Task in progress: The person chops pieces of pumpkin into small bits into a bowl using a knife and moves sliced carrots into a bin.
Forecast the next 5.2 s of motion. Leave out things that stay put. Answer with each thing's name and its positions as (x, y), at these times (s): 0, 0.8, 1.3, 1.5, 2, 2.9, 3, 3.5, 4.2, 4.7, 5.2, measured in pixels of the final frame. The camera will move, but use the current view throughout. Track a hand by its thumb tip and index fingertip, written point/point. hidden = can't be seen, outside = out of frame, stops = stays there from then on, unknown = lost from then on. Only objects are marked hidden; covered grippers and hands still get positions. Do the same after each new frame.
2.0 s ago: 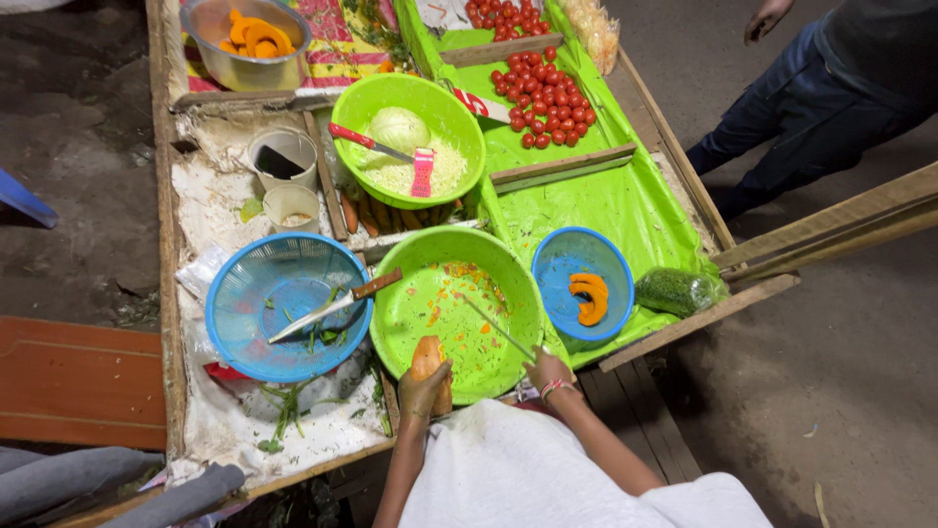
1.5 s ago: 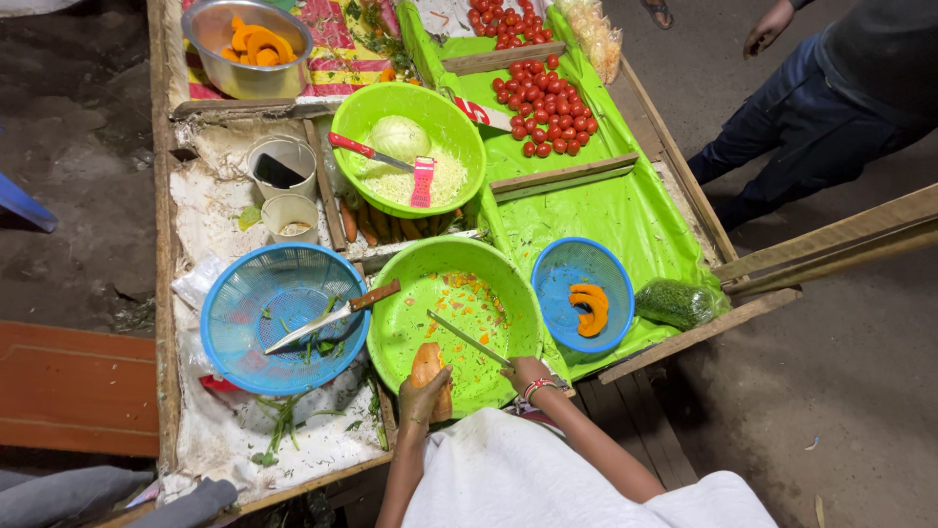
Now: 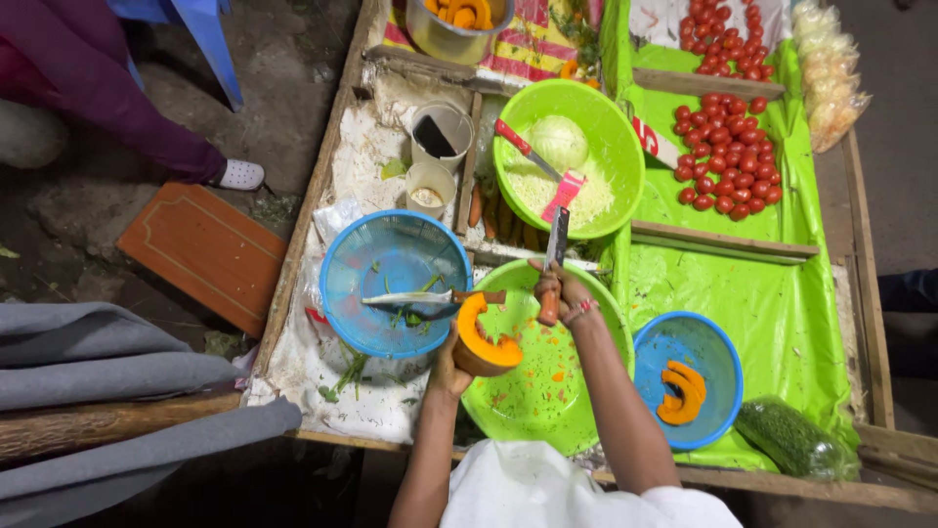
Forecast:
pumpkin wedge with rind: (481, 343) (523, 373) (517, 411) (509, 407) (520, 391) (505, 419) (505, 413) (523, 386) (524, 392) (513, 416) (521, 413)
long broad knife with wooden handle: (554, 264) (533, 398) (551, 375) (556, 379) (523, 412) (593, 415) (571, 387) (514, 406) (527, 402) (551, 397) (550, 383)
left hand: (453, 326)/(473, 312) (515, 377)/(531, 386) (530, 447)/(516, 420) (526, 440)/(506, 409) (541, 440)/(541, 432) (518, 423)/(517, 398) (524, 427)/(518, 399) (534, 445)/(525, 418) (532, 446)/(515, 427) (527, 438)/(506, 427) (527, 429)/(516, 427)
right hand: (553, 264)/(530, 263) (564, 403)/(559, 385) (578, 390)/(571, 385) (581, 395)/(575, 393) (555, 409)/(554, 408) (597, 418)/(591, 414) (590, 415)/(586, 413) (551, 404)/(548, 401) (556, 399)/(556, 401) (579, 409)/(574, 407) (575, 395)/(573, 399)

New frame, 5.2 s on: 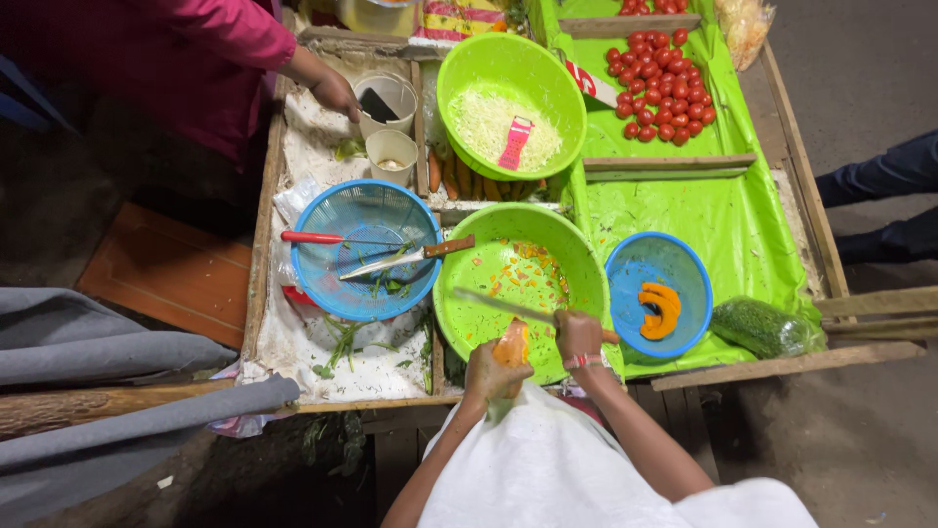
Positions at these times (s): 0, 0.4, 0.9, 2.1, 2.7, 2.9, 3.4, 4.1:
long broad knife with wooden handle: (532, 314) (508, 343) (515, 332) (512, 331) (510, 331) (509, 332) (530, 297) (507, 321)
left hand: (519, 361)/(509, 363) (533, 370)/(525, 379) (520, 367)/(498, 371) (532, 361)/(517, 377) (513, 319)/(522, 326) (512, 336)/(509, 331) (506, 324)/(511, 324) (514, 319)/(529, 317)
right hand: (556, 319)/(556, 323) (541, 331)/(539, 331) (542, 329)/(542, 334) (546, 326)/(543, 325) (544, 321)/(544, 320) (544, 321)/(542, 318) (552, 303)/(550, 303) (537, 318)/(535, 318)

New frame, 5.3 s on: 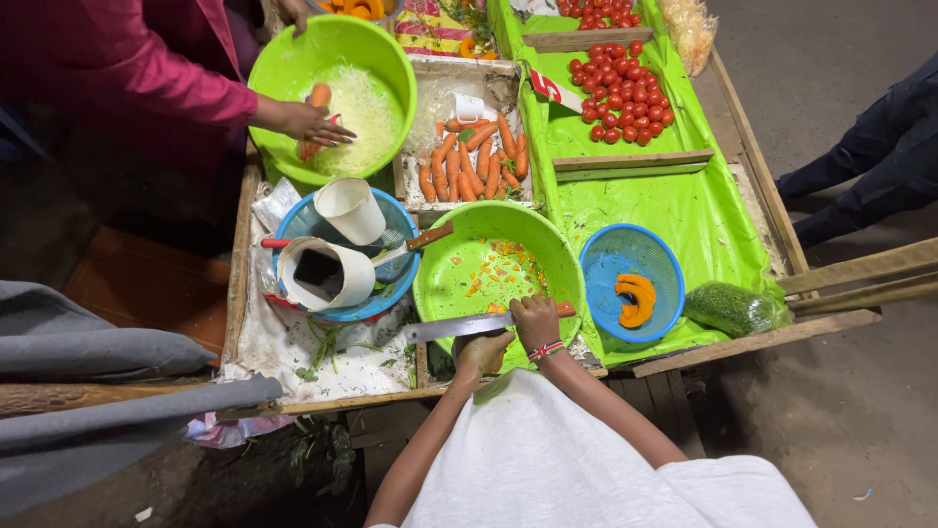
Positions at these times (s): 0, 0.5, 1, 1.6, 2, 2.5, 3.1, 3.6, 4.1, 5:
long broad knife with wooden handle: (490, 321) (582, 306) (493, 319) (514, 297) (547, 280) (548, 278) (546, 273) (504, 332) (500, 331) (496, 339)
left hand: (478, 338)/(489, 327) (508, 339)/(490, 335) (516, 340)/(497, 354) (486, 296)/(495, 297) (527, 336)/(509, 305) (527, 345)/(517, 324) (518, 335)/(510, 322) (529, 348)/(526, 346) (527, 358)/(513, 346) (525, 356)/(518, 349)
right hand: (519, 310)/(516, 310) (571, 304)/(576, 306) (531, 314)/(529, 315) (511, 334)/(513, 316) (517, 313)/(512, 318) (522, 301)/(528, 318) (527, 304)/(539, 314) (535, 323)/(534, 323) (535, 326)/(533, 326) (528, 328)/(525, 327)

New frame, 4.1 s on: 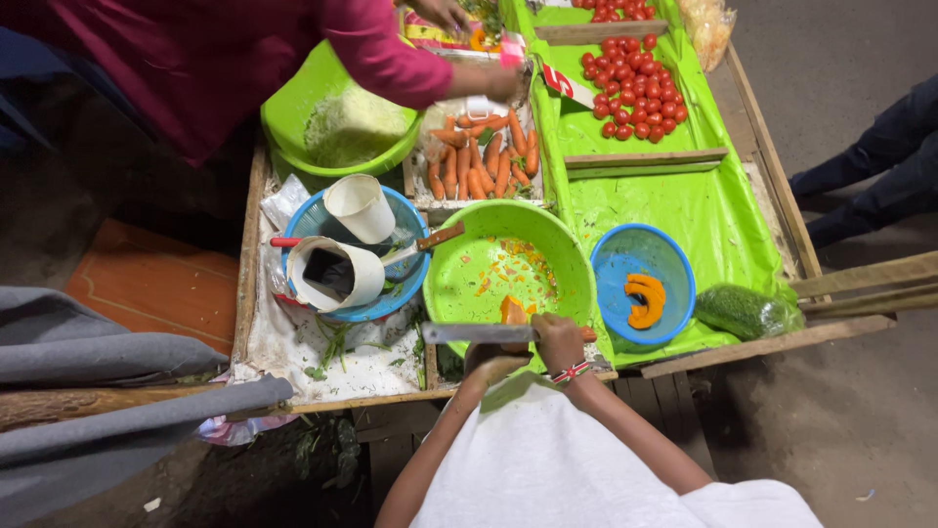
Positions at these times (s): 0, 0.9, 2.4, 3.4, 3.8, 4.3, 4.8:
pumpkin wedge with rind: (511, 318) (509, 325) (505, 330) (506, 328) (506, 331) (503, 346) (516, 350)
long broad knife with wooden handle: (507, 334) (503, 342) (504, 348) (500, 342) (502, 346) (572, 304) (511, 342)
left hand: (533, 362)/(519, 349) (531, 359)/(524, 352) (525, 370)/(521, 355) (521, 361)/(528, 363) (525, 371)/(516, 383) (529, 370)/(508, 353) (535, 379)/(514, 390)
right hand: (543, 330)/(540, 329) (535, 332)/(533, 331) (537, 340)/(536, 341) (536, 333)/(534, 334) (536, 335)/(533, 334) (598, 310)/(593, 309) (543, 332)/(542, 331)

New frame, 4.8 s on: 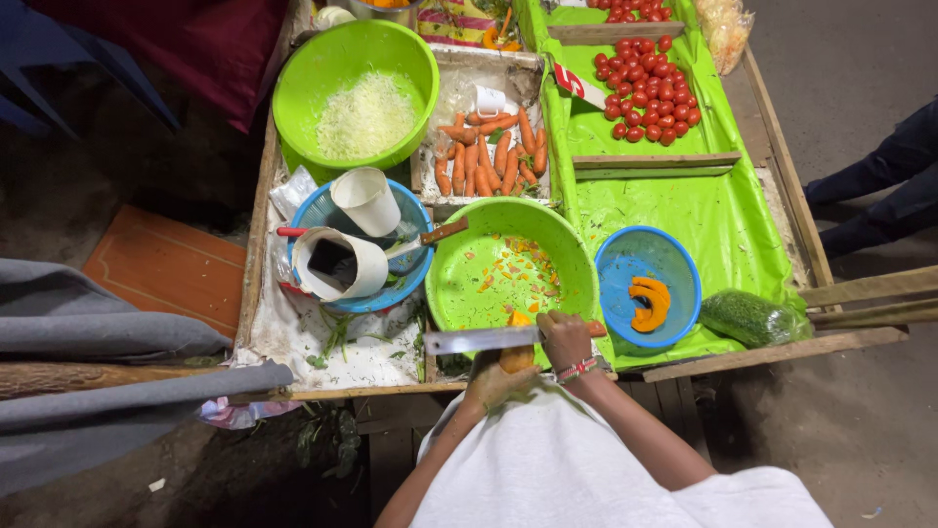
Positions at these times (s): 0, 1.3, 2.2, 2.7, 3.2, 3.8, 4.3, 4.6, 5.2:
pumpkin wedge with rind: (517, 346) (504, 320) (483, 337) (489, 337) (482, 347) (499, 325) (505, 324) (514, 332) (514, 329)
long broad knife with wooden handle: (513, 337) (501, 336) (532, 297) (558, 294) (544, 309) (513, 288) (519, 279) stops
left hand: (535, 376)/(514, 386) (518, 366)/(525, 359) (507, 342)/(495, 336) (518, 360)/(504, 337) (450, 328)/(466, 314) (525, 356)/(517, 343) (526, 351)/(519, 336) (533, 360)/(524, 342) (536, 362)/(524, 336)
right hand: (545, 328)/(544, 327) (536, 334)/(535, 333) (539, 340)/(554, 341) (553, 315)/(548, 319) (537, 320)/(543, 336) (496, 341)/(540, 319) (500, 332)/(540, 312) (507, 330)/(545, 308) (508, 328)/(541, 309)

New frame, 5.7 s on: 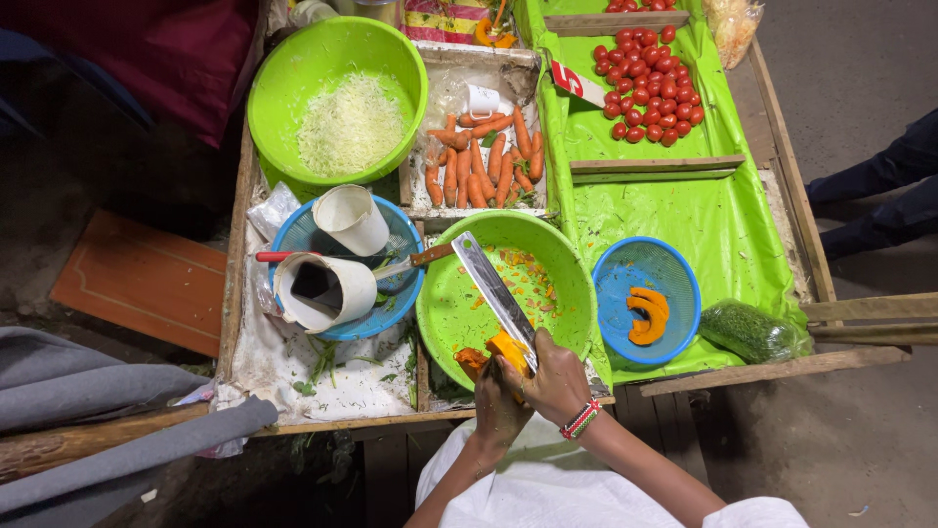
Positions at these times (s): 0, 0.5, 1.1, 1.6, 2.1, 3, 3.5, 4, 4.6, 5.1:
pumpkin wedge with rind: (503, 353) (495, 354) (498, 341) (491, 338) (489, 339) (480, 341) (486, 351) (503, 334) (499, 332) (494, 337)
long broad knife with wooden handle: (511, 315) (494, 321) (565, 299) (574, 292) (596, 314) (557, 326) (552, 323) (510, 348) (502, 345) (499, 350)
left hand: (538, 386)/(520, 362) (518, 362)/(507, 352) (531, 360)/(511, 347) (514, 341)/(502, 324) (482, 308)/(496, 307) (507, 356)/(493, 336) (501, 346)/(494, 337) (522, 361)/(509, 352) (524, 354)/(511, 346) (515, 354)/(500, 346)
right hand: (500, 361)/(535, 350) (499, 358)/(522, 362) (559, 325)/(580, 335) (564, 323)/(580, 341) (577, 337)/(596, 308) (567, 361)/(558, 348) (552, 345)/(557, 332) (530, 338)/(536, 335) (528, 330)/(526, 327) (531, 335)/(527, 334)

